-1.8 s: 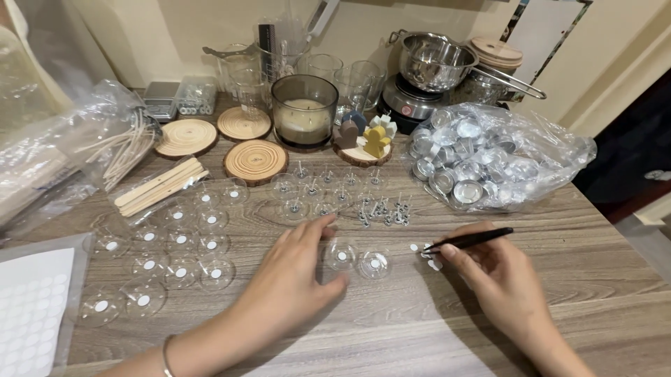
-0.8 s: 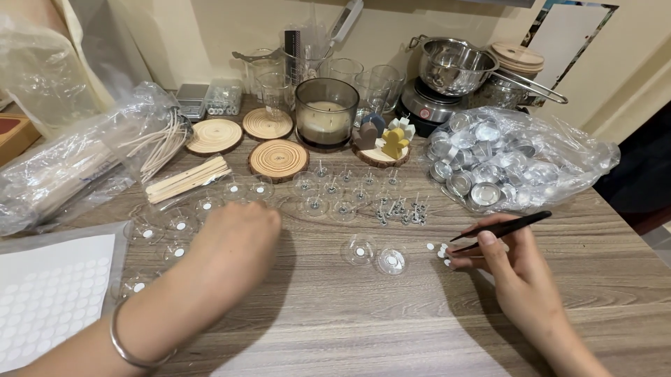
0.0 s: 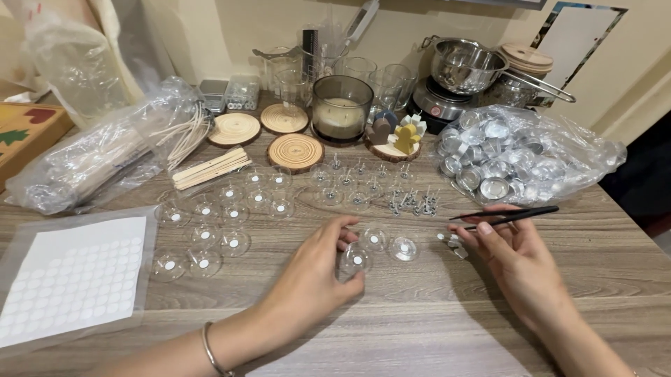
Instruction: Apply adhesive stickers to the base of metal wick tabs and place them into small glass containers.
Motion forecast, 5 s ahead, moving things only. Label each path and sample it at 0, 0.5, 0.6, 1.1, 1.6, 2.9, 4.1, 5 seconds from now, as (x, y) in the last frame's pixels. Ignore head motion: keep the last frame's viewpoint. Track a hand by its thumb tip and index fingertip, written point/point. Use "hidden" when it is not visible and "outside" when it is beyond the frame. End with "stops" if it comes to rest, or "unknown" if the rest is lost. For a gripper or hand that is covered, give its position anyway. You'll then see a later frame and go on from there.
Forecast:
black tweezers: (505, 216) (410, 243) (402, 244) (396, 250) (395, 246) (390, 246) (423, 240) (419, 247)
left hand: (362, 277)/(356, 218) (368, 277)/(362, 221) (366, 273)/(362, 219) (365, 272)/(360, 223) (367, 270)/(358, 226) (367, 272)/(358, 227) (361, 268)/(353, 219) (369, 277)/(371, 253)
right hand: (485, 227)/(479, 216) (384, 259)/(386, 244) (382, 263)/(382, 248) (377, 268)/(379, 250) (378, 262)/(377, 250) (373, 262)/(374, 252) (404, 255)/(401, 241) (398, 260)/(397, 234)

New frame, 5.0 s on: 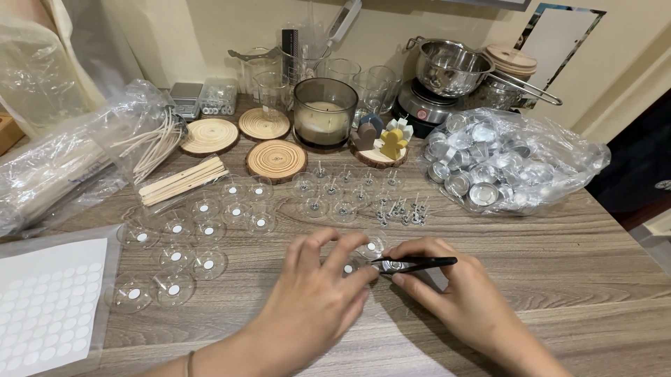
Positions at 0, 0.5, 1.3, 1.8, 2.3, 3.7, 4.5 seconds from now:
black tweezers: (416, 264) (440, 247) (489, 215) (519, 217) (527, 222) (487, 213) (423, 226)
left hand: (363, 300)/(364, 273) (364, 299)/(368, 268) (413, 332)/(398, 299) (471, 311)/(468, 298) (444, 285)/(435, 272) (256, 242)/(250, 197) (348, 301)/(327, 254)
right hand: (394, 280)/(392, 250) (415, 263)/(415, 240) (463, 225)/(467, 208) (497, 225)/(499, 209) (500, 226)/(497, 215) (465, 224)/(463, 210) (400, 233)/(408, 225)

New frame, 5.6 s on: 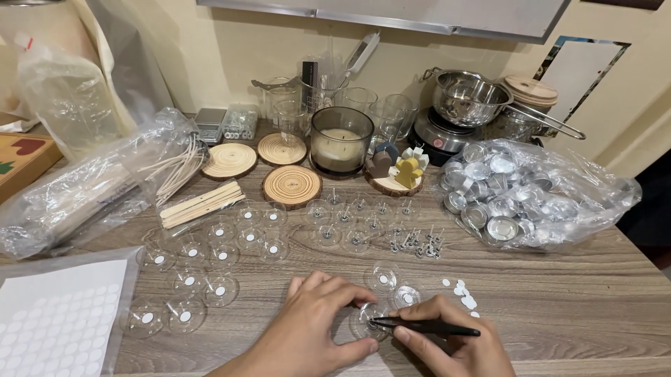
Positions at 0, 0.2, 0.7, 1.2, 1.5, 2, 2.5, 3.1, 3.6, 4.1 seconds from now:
black tweezers: (426, 327) (425, 327) (421, 329) (414, 324) (414, 314) (451, 293) (451, 255) (458, 259) (434, 319) (434, 322)
small clear cup: (370, 323) (371, 322) (370, 323) (367, 321) (370, 319) (346, 286) (324, 253) stops
small clear cup: (382, 279) (382, 279) (382, 279) (382, 279) (382, 279) (382, 279) (382, 279) (379, 293) (380, 313) (381, 312)
wick with metal tab: (371, 320) (372, 321) (370, 323) (369, 323) (373, 321) (348, 289) (326, 254) stops
wick with metal tab: hidden hidden hidden hidden hidden hidden hidden (408, 257) (380, 313) (381, 312)
left hand: (373, 353)/(372, 299) (373, 353)/(372, 304) (371, 354)/(369, 306) (374, 350)/(373, 301) (375, 350)/(374, 301) (362, 316)/(354, 272) (348, 283)/(332, 235) (380, 316)/(376, 261) (385, 338)/(375, 267) (383, 339)/(373, 268)
right hand: (402, 333)/(404, 318) (401, 334)/(404, 317) (399, 336)/(403, 323) (390, 334)/(397, 324) (391, 326)/(393, 313) (430, 299)/(430, 299) (433, 266)/(434, 253) (433, 266)/(441, 262) (412, 333)/(409, 317) (410, 335)/(407, 319)

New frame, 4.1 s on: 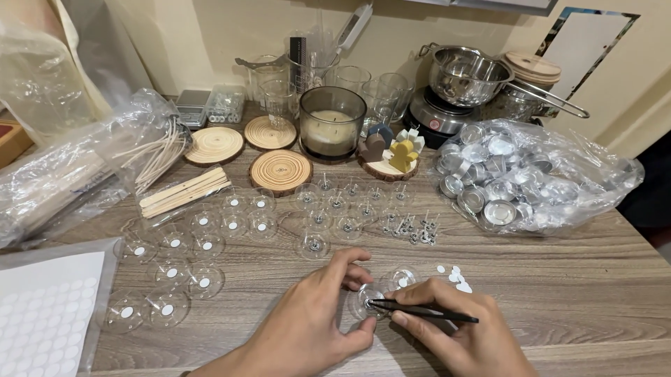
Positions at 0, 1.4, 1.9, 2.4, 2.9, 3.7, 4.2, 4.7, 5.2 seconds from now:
black tweezers: (424, 311) (424, 309) (420, 302) (418, 303) (418, 302) (522, 260) (478, 243) (433, 236) (432, 240)
small clear cup: (368, 302) (367, 300) (367, 299) (367, 300) (369, 298) (358, 262) hidden hidden hidden
small clear cup: (402, 281) (402, 281) (402, 281) (402, 281) (402, 281) (402, 281) (402, 281) (393, 294) (395, 293)
wick with metal tab: (369, 302) (369, 301) (369, 301) (368, 301) (370, 300) (357, 264) hidden hidden hidden
left hand: (371, 330)/(361, 257) (375, 325)/(367, 253) (372, 322)/(364, 260) (374, 323)/(362, 261) (373, 322)/(361, 262) (359, 276)/(363, 229) (387, 283)/(384, 234) (390, 315)/(370, 276) (390, 317)/(374, 278)
right hand: (399, 325)/(397, 308) (399, 323)/(401, 304) (396, 318)/(400, 301) (396, 317)/(399, 300) (394, 313)/(398, 299) (486, 257)/(494, 251) (453, 252)/(456, 242) (413, 238)/(419, 234) (413, 243)/(419, 238)

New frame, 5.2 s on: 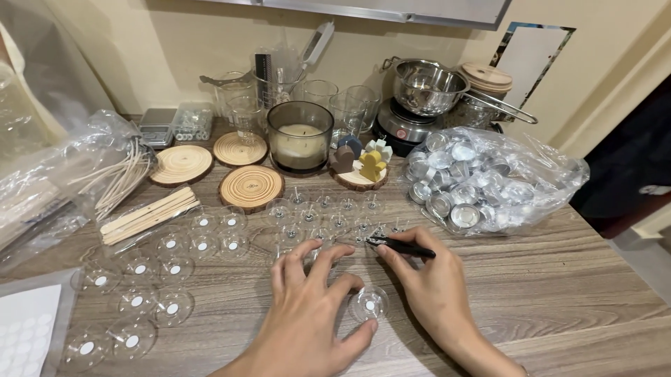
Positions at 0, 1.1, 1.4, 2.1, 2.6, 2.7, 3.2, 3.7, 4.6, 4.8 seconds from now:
black tweezers: (402, 247) (423, 308) (423, 309) (430, 316) (425, 309) (436, 306) (471, 284) (468, 282) (470, 277) (475, 276)
small clear cup: (369, 304) (370, 308) (370, 308) (373, 307) (371, 305) (369, 303) (342, 251) (330, 247) (307, 239) (307, 239)
wick with metal tab: (371, 240) (370, 305) (369, 304) (376, 306) (374, 305) (373, 303) (342, 252) (330, 248) (307, 240) (307, 240)
left hand: (365, 328)/(348, 290) (365, 333)/(354, 293) (366, 333)/(355, 292) (371, 331)/(358, 292) (370, 333)/(357, 291) (367, 329)/(356, 288) (348, 271)/(326, 238) (346, 253)/(328, 191) (241, 259)/(212, 219) (240, 258)/(220, 220)
right hand: (384, 252)/(390, 246) (404, 313)/(409, 305) (405, 317)/(407, 305) (405, 321)/(410, 307) (404, 320)/(408, 303) (411, 314)/(419, 301) (442, 289)/(450, 277) (444, 290)/(449, 276) (449, 287)/(448, 267) (459, 285)/(453, 263)

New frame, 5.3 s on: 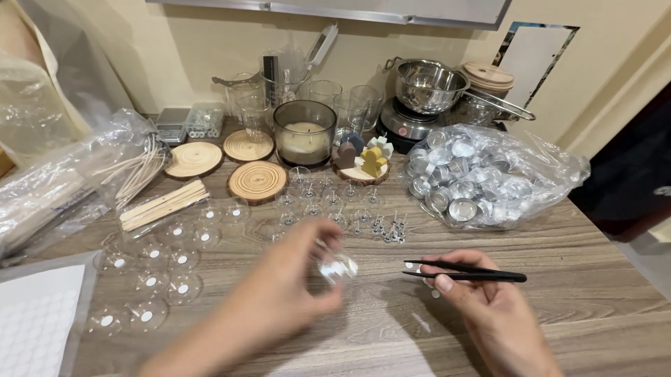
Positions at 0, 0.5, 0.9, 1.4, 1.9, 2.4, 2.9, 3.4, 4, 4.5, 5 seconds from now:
black tweezers: (465, 272) (420, 303) (415, 307) (414, 304) (410, 303) (411, 303) (438, 283) (474, 267) (446, 234) (452, 253) (421, 300)
small clear cup: (335, 266) (364, 297) stops
wick with metal tab: hidden hidden hidden hidden hidden hidden hidden hidden (403, 236) (399, 259) (366, 297)
left hand: (344, 294)/(340, 239) (372, 323)/(362, 269) stops
right hand: (447, 280)/(445, 261) (398, 320)/(394, 298) (391, 323)/(389, 306) (392, 320)/(389, 300) (387, 319)/(388, 301) (388, 318)/(389, 300) (408, 297)/(411, 288) (451, 277)/(453, 257) (423, 242)/(429, 235) (430, 265)/(431, 260) (398, 311)/(404, 299)

